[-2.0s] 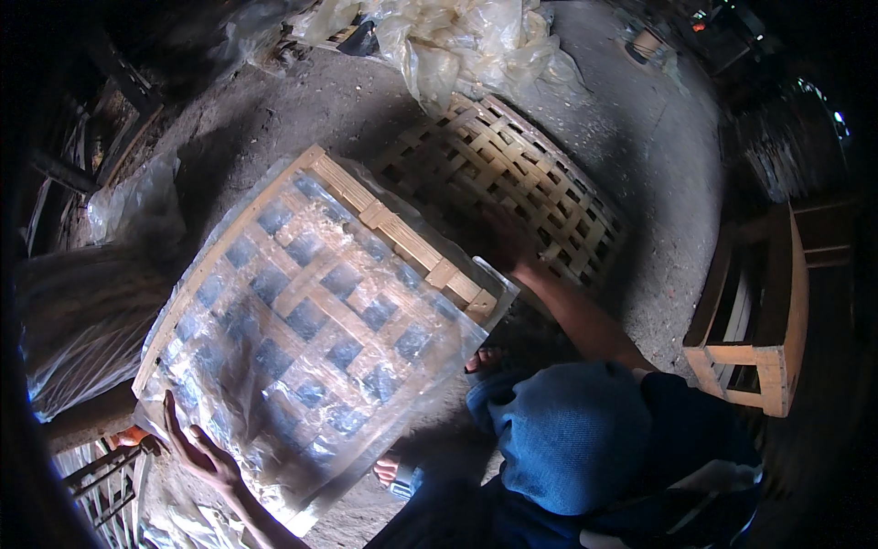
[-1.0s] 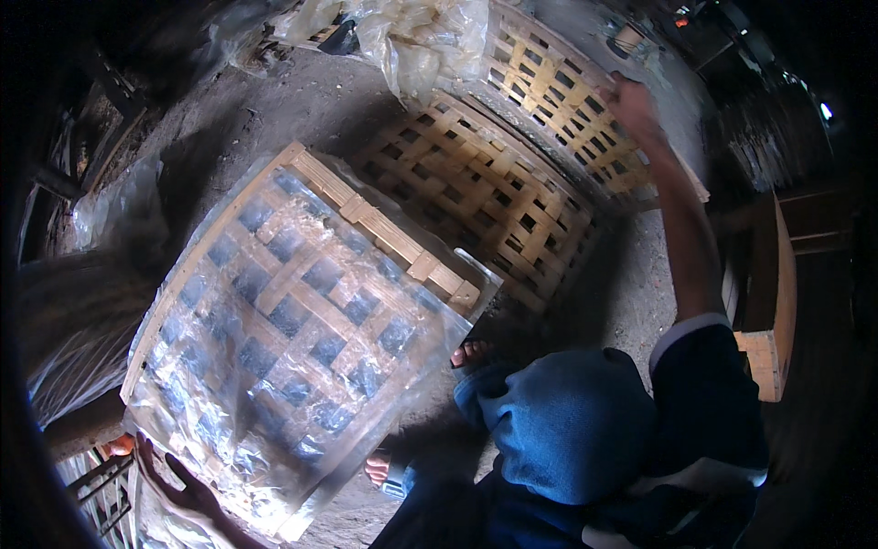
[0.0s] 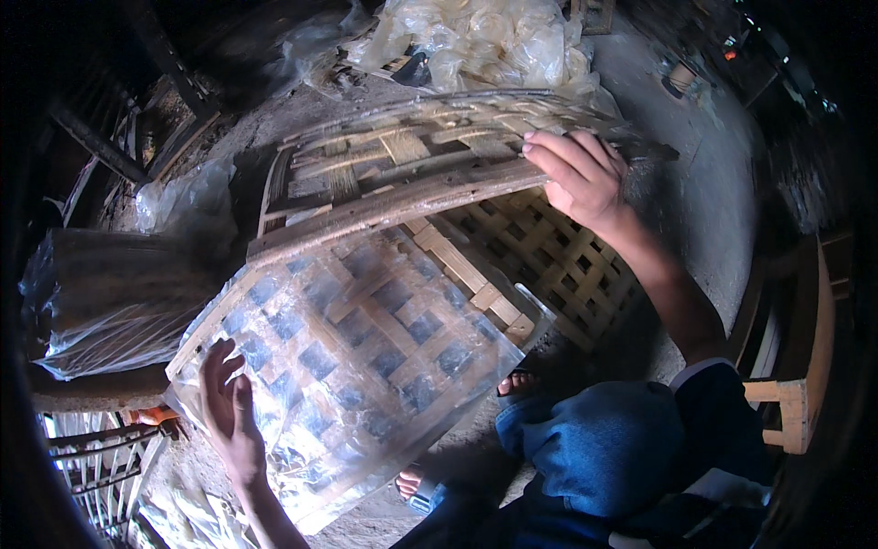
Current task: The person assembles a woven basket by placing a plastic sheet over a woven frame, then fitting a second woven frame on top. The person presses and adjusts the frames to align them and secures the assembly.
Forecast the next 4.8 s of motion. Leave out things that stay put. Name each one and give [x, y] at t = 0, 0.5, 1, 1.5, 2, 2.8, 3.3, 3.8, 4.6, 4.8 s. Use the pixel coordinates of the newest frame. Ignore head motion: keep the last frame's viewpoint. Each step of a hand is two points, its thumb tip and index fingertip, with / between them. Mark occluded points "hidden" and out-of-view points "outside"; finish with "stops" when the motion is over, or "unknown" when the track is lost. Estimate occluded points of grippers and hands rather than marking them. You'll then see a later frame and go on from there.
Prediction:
woven bamboo tray with wooden frame: [439, 158] [366, 240] [259, 337] [290, 392] [280, 417] [295, 402] [295, 402] [295, 402] [311, 379] [313, 376]
left hand: [233, 378]/[217, 341] [194, 363]/[267, 314] [236, 515]/[213, 426] [274, 529]/[259, 478] [268, 506]/[259, 492] [249, 503]/[230, 493] unknown
right hand: [544, 160]/[529, 149] [497, 216]/[483, 208] [404, 388]/[381, 390] [402, 464]/[373, 455] [329, 385]/[311, 378] [318, 397]/[307, 392] [324, 277]/[315, 268] [279, 220]/[244, 213] [264, 297]/[261, 300] [261, 283]/[260, 278]

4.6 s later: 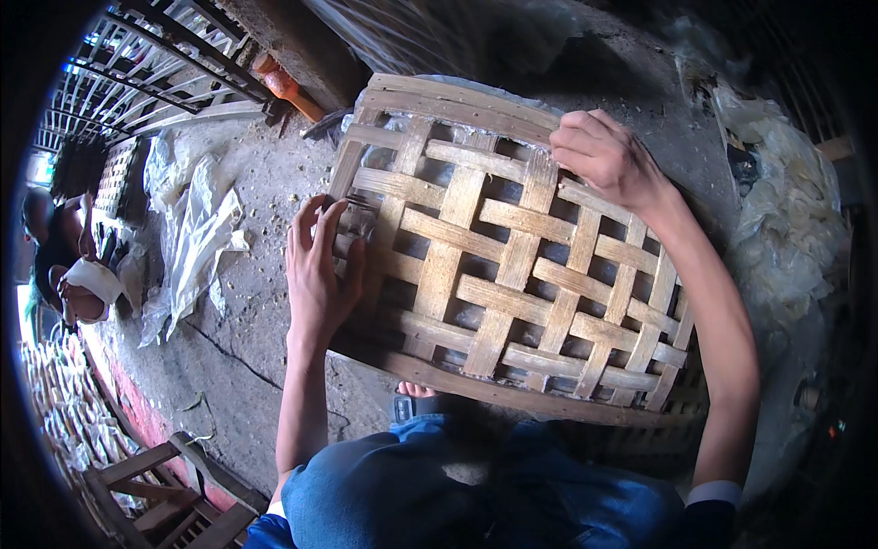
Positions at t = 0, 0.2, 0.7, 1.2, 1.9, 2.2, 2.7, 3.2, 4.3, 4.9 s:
right hand: [567, 157]/[563, 156] [583, 149]/[586, 146] [739, 150]/[749, 130] [610, 181]/[597, 171] [783, 92]/[779, 84] [610, 120]/[616, 96] [567, 119]/[576, 119] [745, 133]/[748, 128] [660, 200]/[665, 194] [783, 181]/[771, 171]

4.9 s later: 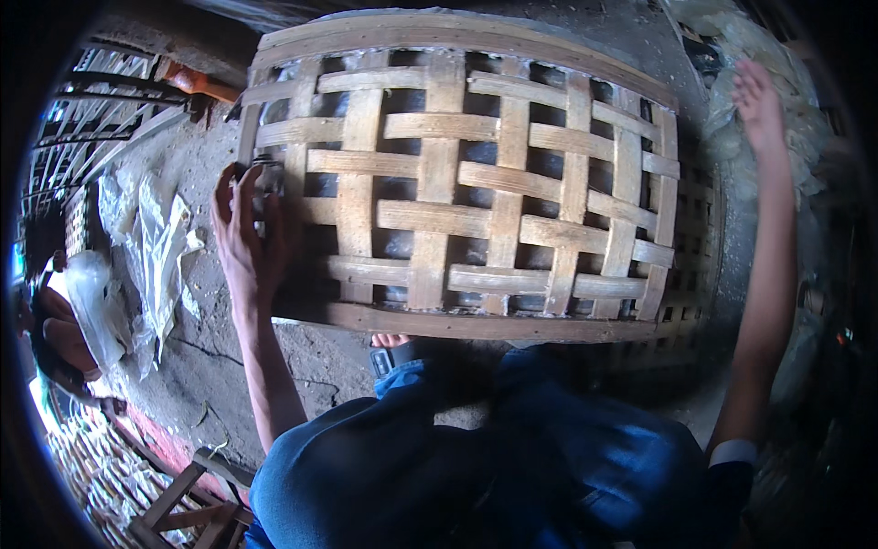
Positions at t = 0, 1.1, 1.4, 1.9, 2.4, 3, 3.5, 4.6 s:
right hand: [751, 62]/[735, 53] [671, 120]/[672, 123] [696, 90]/[696, 93] [565, 29]/[566, 26] [548, 72]/[542, 65] [547, 64]/[544, 60] [589, 22]/[583, 17] [482, 57]/[470, 54]

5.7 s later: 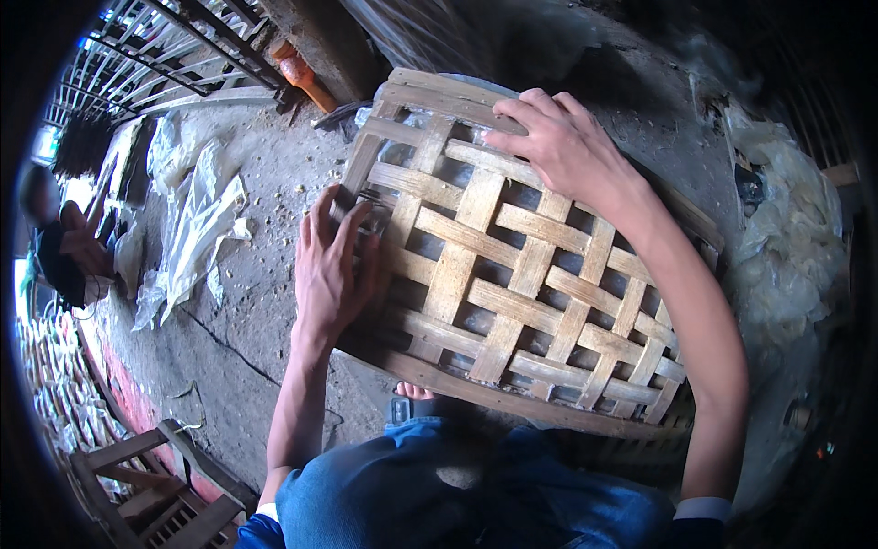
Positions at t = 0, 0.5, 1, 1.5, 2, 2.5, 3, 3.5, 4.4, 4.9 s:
woven bamboo tray with wooden frame: [527, 258] [525, 258] [522, 265] [526, 265] [523, 253] [540, 239] [663, 56] [581, 248] [523, 262] [507, 264]
left hand: [364, 238]/[365, 203] [373, 241]/[369, 206] [365, 242]/[365, 204] [348, 237]/[346, 203] [316, 249]/[309, 245] [229, 168]/[254, 147] outside [312, 93]/[326, 86] [325, 144]/[321, 124] [347, 205]/[337, 173]
right hand: [524, 146]/[494, 137] [529, 143]/[528, 142] [602, 139]/[600, 135] [710, 213]/[716, 194] [565, 427]/[575, 398] [678, 435]/[693, 412] unknown

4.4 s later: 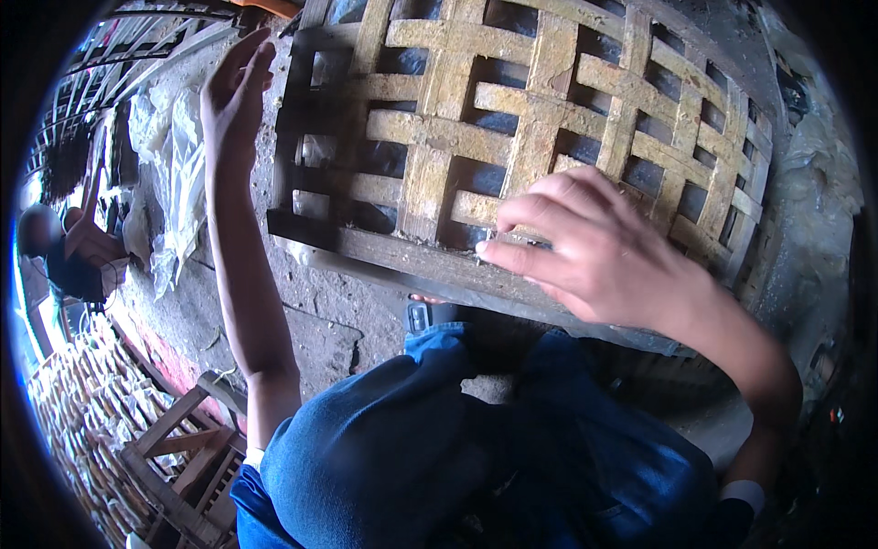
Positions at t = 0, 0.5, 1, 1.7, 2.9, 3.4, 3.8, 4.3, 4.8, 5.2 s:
woven bamboo tray with wooden frame: [532, 126] [511, 130] [524, 135] [551, 147] [535, 136] [540, 129] [537, 117] [535, 121] [540, 118] [562, 120]
left hand: [269, 46]/[266, 30] [308, 100]/[293, 71] [305, 100]/[288, 74] [498, 246]/[527, 226] [458, 194]/[477, 172] [457, 192]/[473, 172] [465, 191]/[479, 170] [471, 194]/[483, 172] [471, 193]/[484, 169] [410, 179]/[423, 146]
right hand: [530, 258]/[497, 249] [522, 253]/[501, 260] [535, 264]/[529, 263] [780, 288]/[787, 258] [605, 295]/[585, 287] [602, 288]/[602, 291] [599, 289]/[598, 288] [615, 289]/[609, 286] [628, 295]/[630, 291] [849, 292]/[848, 274]

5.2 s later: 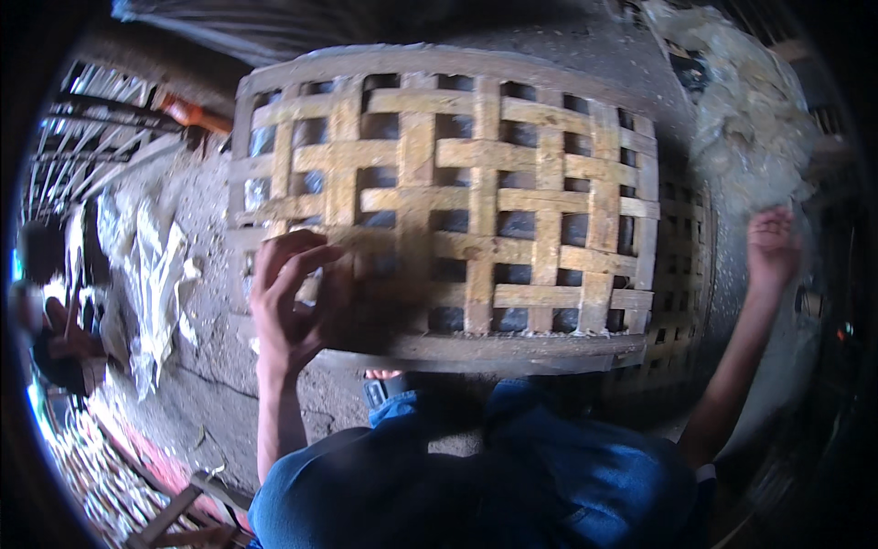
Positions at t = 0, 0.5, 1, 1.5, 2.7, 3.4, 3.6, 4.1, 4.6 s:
woven bamboo tray with wooden frame: [439, 199] [472, 197] [467, 200] [457, 214] [448, 213] [453, 211] [441, 215] [408, 210] [405, 204]
left hand: [329, 276]/[333, 249] [293, 238]/[294, 213] [298, 237]/[301, 214] [295, 233]/[297, 213] [302, 235]/[306, 211] [306, 235]/[310, 214] [304, 239]/[304, 219] [324, 239]/[320, 211] [332, 237]/[325, 209]
right hand: [795, 227]/[788, 212] [651, 161]/[653, 147] [592, 103]/[625, 135] [610, 286]/[599, 263] [640, 303]/[639, 302] [734, 231]/[741, 214] [685, 231]/[693, 206] [641, 231]/[646, 199] [545, 297]/[563, 223]

